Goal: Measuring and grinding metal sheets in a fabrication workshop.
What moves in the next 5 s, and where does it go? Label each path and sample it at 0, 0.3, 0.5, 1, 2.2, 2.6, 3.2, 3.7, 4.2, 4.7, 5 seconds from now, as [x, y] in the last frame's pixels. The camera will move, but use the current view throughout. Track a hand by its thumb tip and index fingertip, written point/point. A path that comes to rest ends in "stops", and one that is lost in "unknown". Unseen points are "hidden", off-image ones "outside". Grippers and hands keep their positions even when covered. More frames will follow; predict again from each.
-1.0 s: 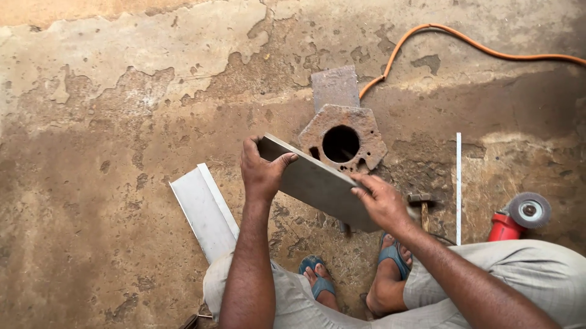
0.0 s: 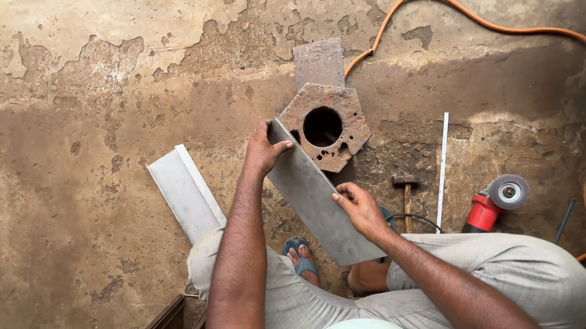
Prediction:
wooden-handled hammer: [407, 199] [407, 199] [407, 199] [407, 199] hidden [403, 204] [413, 198] [377, 164] [338, 167] [355, 168] [406, 178]
left hand: [294, 145]/[272, 121] [295, 144]/[270, 123] [296, 142]/[270, 126] [297, 145]/[272, 129] [297, 145]/[271, 126] [293, 143]/[280, 111] [293, 144]/[287, 127] [294, 142]/[293, 133] stops
right hand: [334, 198]/[338, 190] [334, 199]/[337, 193] [334, 196]/[336, 196] [314, 164]/[316, 151] [374, 149]/[373, 144] [395, 197]/[410, 193] [408, 191]/[415, 191] [372, 149]/[371, 137] [328, 156]/[325, 149] [350, 153]/[346, 143] [398, 161]/[413, 149]

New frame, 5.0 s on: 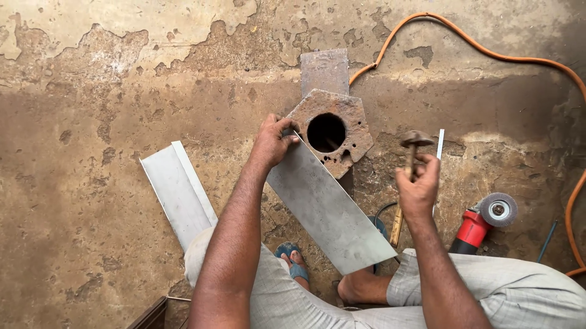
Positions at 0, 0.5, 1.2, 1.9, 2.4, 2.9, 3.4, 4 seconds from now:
long gray metal sheet: [323, 206] [315, 203] [316, 182] [319, 204] [340, 220] [339, 229] [340, 234] [337, 230]
wooden-handled hammer: [407, 183] [352, 211] [361, 218] [369, 238] [416, 198] [402, 206] [400, 208] [395, 206]
left hand: [299, 141]/[298, 131] [298, 142]/[299, 131] [292, 148]/[281, 118] [282, 158]/[253, 139] [299, 180]/[313, 168] [308, 182]/[315, 174] [307, 186]/[311, 175] [306, 181]/[311, 172]
right hand: [399, 166]/[414, 155] [337, 206]/[342, 186] [345, 208]/[351, 193] [352, 215]/[354, 200] [397, 179]/[398, 157] [387, 185]/[385, 165] [385, 185]/[381, 167] [376, 196]/[373, 169]

